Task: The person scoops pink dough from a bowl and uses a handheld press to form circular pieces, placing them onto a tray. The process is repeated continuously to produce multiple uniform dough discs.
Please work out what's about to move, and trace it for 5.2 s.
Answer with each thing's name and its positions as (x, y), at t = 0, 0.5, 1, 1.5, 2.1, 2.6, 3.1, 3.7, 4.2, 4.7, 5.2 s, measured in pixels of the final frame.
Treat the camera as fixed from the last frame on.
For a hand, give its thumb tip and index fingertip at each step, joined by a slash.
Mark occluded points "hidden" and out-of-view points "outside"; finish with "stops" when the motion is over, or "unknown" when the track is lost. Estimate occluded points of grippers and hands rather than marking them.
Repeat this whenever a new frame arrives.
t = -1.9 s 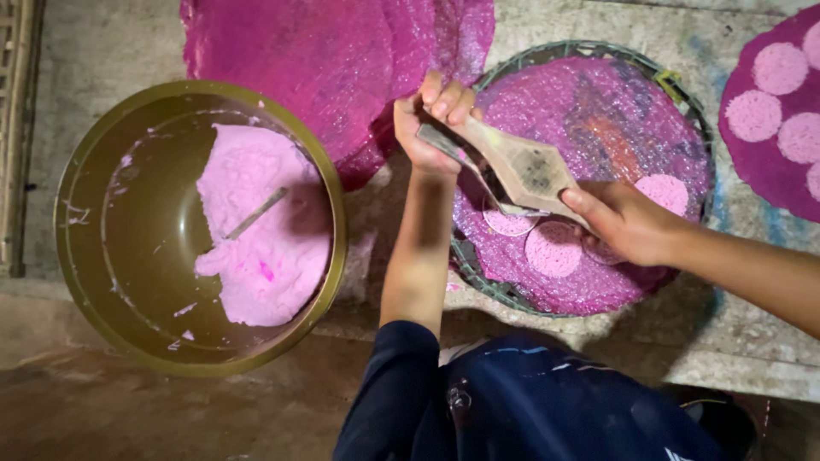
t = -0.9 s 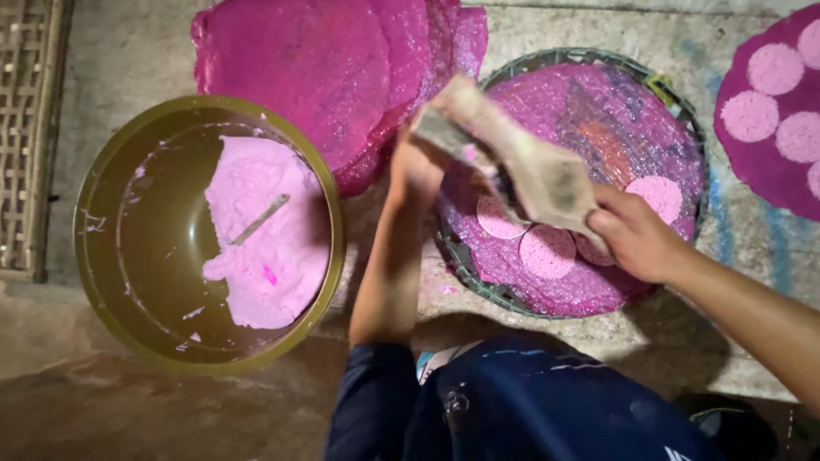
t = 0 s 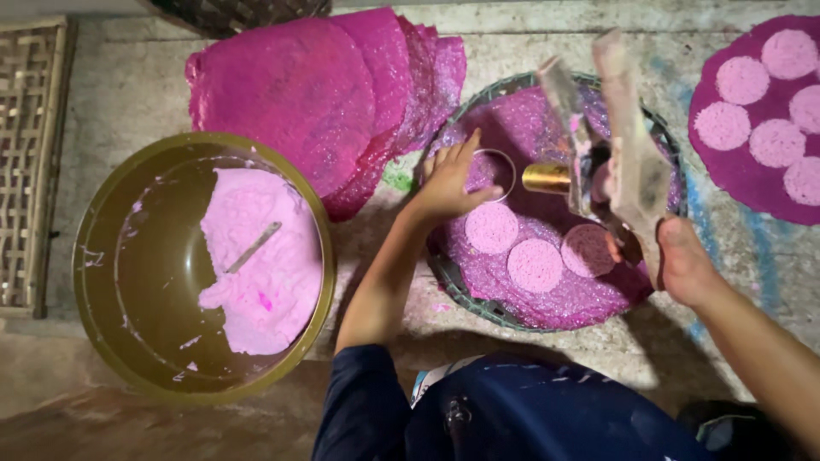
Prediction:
wooden dough press with brass nozzle: (609, 173) (497, 155) (509, 147) (496, 158) (490, 141) (614, 145) (808, 227) outside outside (136, 393) (108, 439)
thin white ring mold: (488, 175) (484, 182) (484, 182) (484, 182) (484, 182) (497, 187) (564, 204) stops
flat wooden spatula stick: (254, 247) (254, 247) (254, 247) (254, 247) (254, 247) (254, 247) (254, 247) (254, 247) (254, 247) (236, 241) (305, 265)
left hand: (498, 193)/(474, 127) (388, 98)/(410, 108) (410, 95)/(424, 109) (406, 96)/(413, 113) (402, 71)/(412, 89) (518, 207)/(480, 150) (588, 234)/(565, 154) outside outside/(316, 449) (169, 390)/(162, 379) (116, 425)/(85, 420)
right hand: (671, 217)/(612, 223) (542, 157)/(558, 189) (547, 152)/(570, 166) (533, 160)/(542, 176) (530, 146)/(541, 159) (662, 200)/(616, 204) (800, 293)/(742, 283) outside outside (221, 306)/(184, 278) (253, 332)/(258, 317)

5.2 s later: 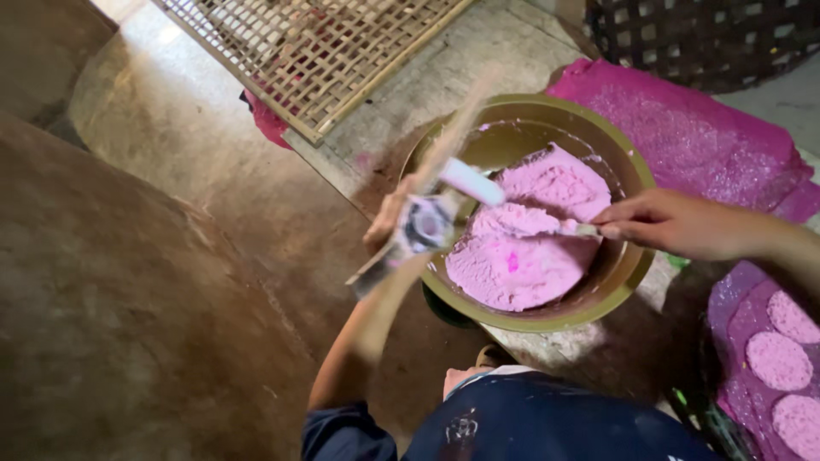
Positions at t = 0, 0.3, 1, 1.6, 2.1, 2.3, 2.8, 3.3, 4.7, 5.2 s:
wooden dough press with brass nozzle: (427, 211) (493, 219) (468, 177) (488, 186) (508, 220) (481, 211) (468, 204) (460, 183) (741, 377) outside
thin white ring mold: outside outside outside outside outside outside outside outside outside (785, 309)
flat wooden spatula stick: (564, 228) (553, 236) (531, 254) (547, 219) (556, 226) (560, 230) (569, 237) (530, 212) (466, 187) (466, 187)
left hand: (444, 207)/(432, 185) (510, 238)/(503, 204) (484, 199)/(480, 169) (487, 201)/(488, 171) (520, 238)/(522, 216) (493, 233)/(493, 204) (481, 220)/(475, 194) (484, 200)/(465, 176) (712, 403)/(738, 388) (765, 320)/(804, 307)
right hand: (599, 229)/(577, 226) (558, 250)/(545, 230) (569, 273)/(553, 237) (572, 246)/(563, 218) (562, 243)/(553, 226) (632, 253)/(609, 238) (597, 255)/(588, 240) (559, 248)/(544, 223) (780, 408)/outside outside

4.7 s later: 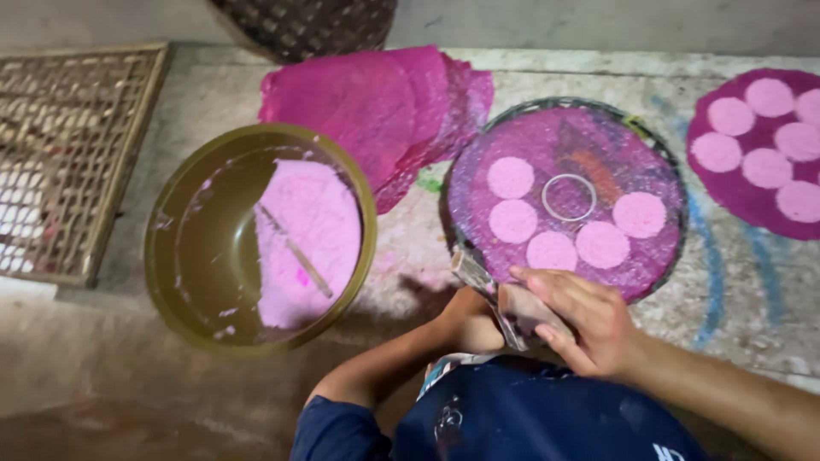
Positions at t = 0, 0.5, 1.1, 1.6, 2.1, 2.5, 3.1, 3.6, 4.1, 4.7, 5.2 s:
wooden dough press with brass nozzle: (515, 311) (669, 209) (613, 230) (610, 197) (594, 194) (583, 174) (589, 174) (598, 184) (738, 233) (785, 242) (780, 257)
thin white ring mold: (569, 197) (574, 192) (566, 212) (566, 212) (566, 212) (566, 212) (566, 212) (566, 212) (575, 218) (580, 202) (558, 173)
round woven tray lined with a purple sheet: (568, 205) (568, 205) (568, 205) (568, 205) (568, 205) (568, 205) (568, 205) (568, 205) (568, 205) (568, 205) (563, 227)
left hand: (527, 334)/(535, 311) (554, 221)/(571, 194) (542, 149)/(584, 144) (527, 131)/(534, 128) (516, 133)/(526, 136) (514, 105)/(522, 110) (519, 112)/(530, 115) (539, 130)/(556, 141) (556, 239)/(576, 217) (588, 227)/(577, 157) (471, 166)/(475, 149)
right hand: (535, 329)/(526, 275) (682, 301)/(664, 255) (682, 281)/(626, 294) (660, 208)/(645, 256) (635, 200)/(639, 251) (622, 190)/(615, 220) (640, 187)/(636, 232) (656, 211)/(626, 211) (778, 279)/(709, 264) (811, 304)/(741, 282) (807, 311)/(738, 282)

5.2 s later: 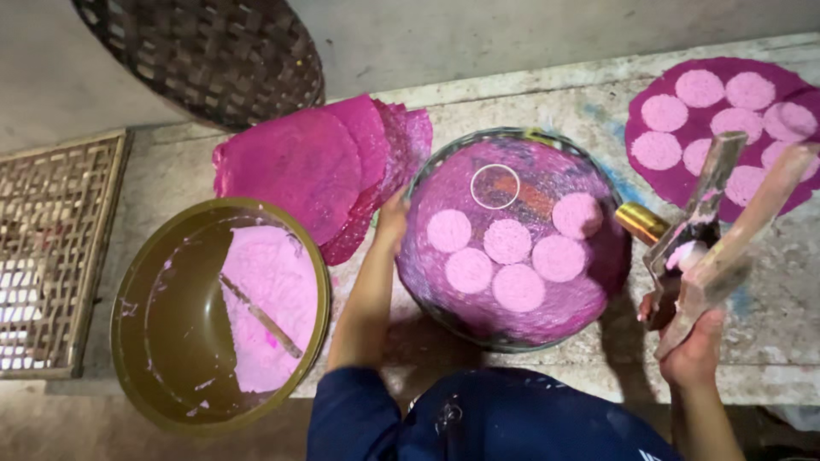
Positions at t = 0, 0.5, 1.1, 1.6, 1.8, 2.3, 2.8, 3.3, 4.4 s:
wooden dough press with brass nozzle: (698, 256) (627, 252) (622, 271) (472, 275) (449, 259) (451, 254) (436, 261) (447, 246) (551, 228)
thin white ring mold: (495, 187) (495, 187) (450, 287) (437, 284) (431, 283) (431, 283) (431, 283) (431, 283) (440, 292)
round woven tray lined with a purple sheet: (512, 239) (510, 259) (513, 249) stops
left hand: (408, 199)/(410, 180) (419, 291)/(405, 267) (425, 283)/(423, 270) (378, 219)/(395, 215) (352, 219)/(368, 225) (369, 221)/(380, 231) (356, 220)/(365, 231) (367, 203)/(377, 216) (448, 319)/(424, 254)
right hand: (728, 314)/(668, 284) (660, 308)/(611, 284) (652, 337)/(608, 317) (523, 276)/(530, 318) (482, 259)/(514, 293) (482, 258)/(514, 275) (468, 263)/(486, 276) (479, 249)/(490, 251) (584, 280)/(553, 290)

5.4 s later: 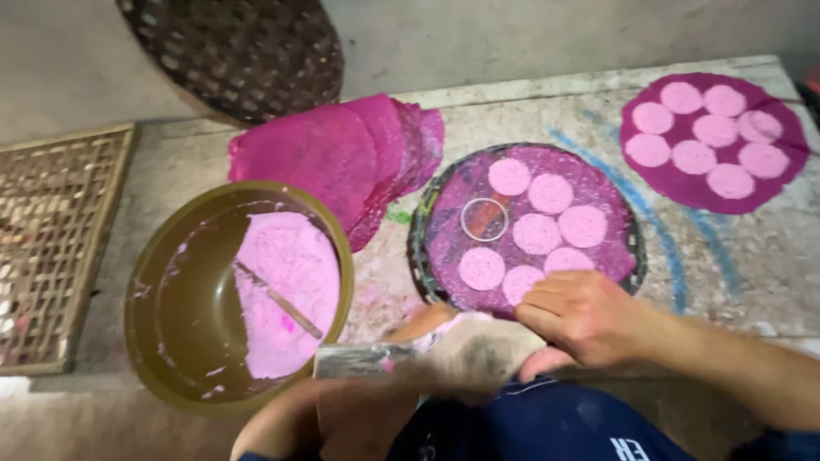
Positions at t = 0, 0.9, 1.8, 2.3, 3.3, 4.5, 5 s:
wooden dough press with brass nozzle: (468, 356) (244, 361) (183, 394) (156, 385) (226, 332) (233, 339) (226, 338)
flat wooden spatula stick: (279, 301) hidden hidden (315, 337) (253, 305) (246, 333) (274, 315)
left hand: (516, 400)/(527, 349) (241, 407)/(266, 376) (206, 372)/(184, 371) (181, 370)/(150, 371) (240, 337)/(229, 325) (247, 331)/(232, 310) (240, 332)/(200, 305)
right hand: (522, 383)/(531, 321) (250, 248)/(205, 258) (285, 330)/(293, 326) (307, 361)/(300, 349) (256, 318)/(235, 313) (227, 349)/(220, 345) (292, 323)/(279, 318)

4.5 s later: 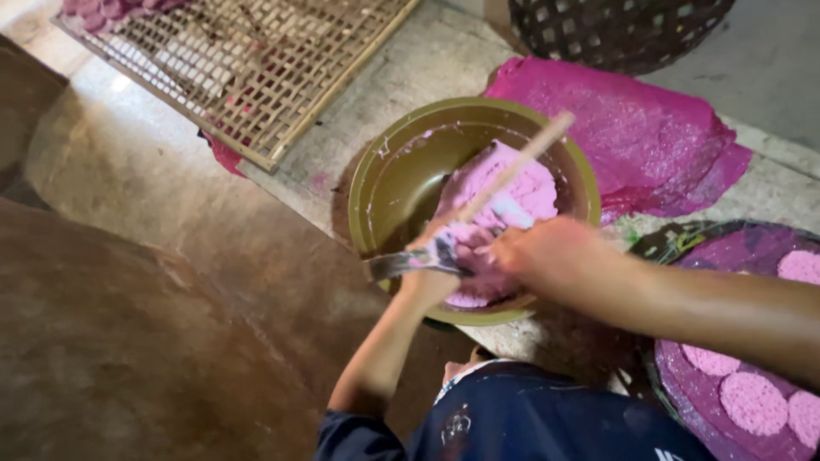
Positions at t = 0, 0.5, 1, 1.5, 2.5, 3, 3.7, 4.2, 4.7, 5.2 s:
wooden dough press with brass nozzle: (455, 241) (448, 235) (418, 192) (433, 193) (435, 228) (459, 248) (421, 208) (409, 223) (409, 192) (441, 203)
flat wooden spatula stick: (493, 246) (500, 246) (484, 261) (500, 250) (514, 244) (532, 253) (483, 231) (523, 146) (489, 190) hidden
left hand: (472, 242)/(469, 216) (460, 238)/(451, 194) (432, 199)/(416, 175) (431, 199)/(415, 164) (456, 245)/(445, 210) (466, 256)/(471, 242) (442, 224)/(422, 201) (410, 258)/(415, 242) (440, 222)/(435, 205) (475, 233)/(466, 206)
right hand: (510, 253)/(500, 244) (544, 267)/(533, 255) (512, 281)/(492, 249) (523, 266)/(499, 239) (572, 250)/(545, 235) (510, 276)/(502, 265) (501, 246)/(488, 225) (544, 161)/(522, 136) (494, 200)/(487, 174) (487, 221)/(481, 215)

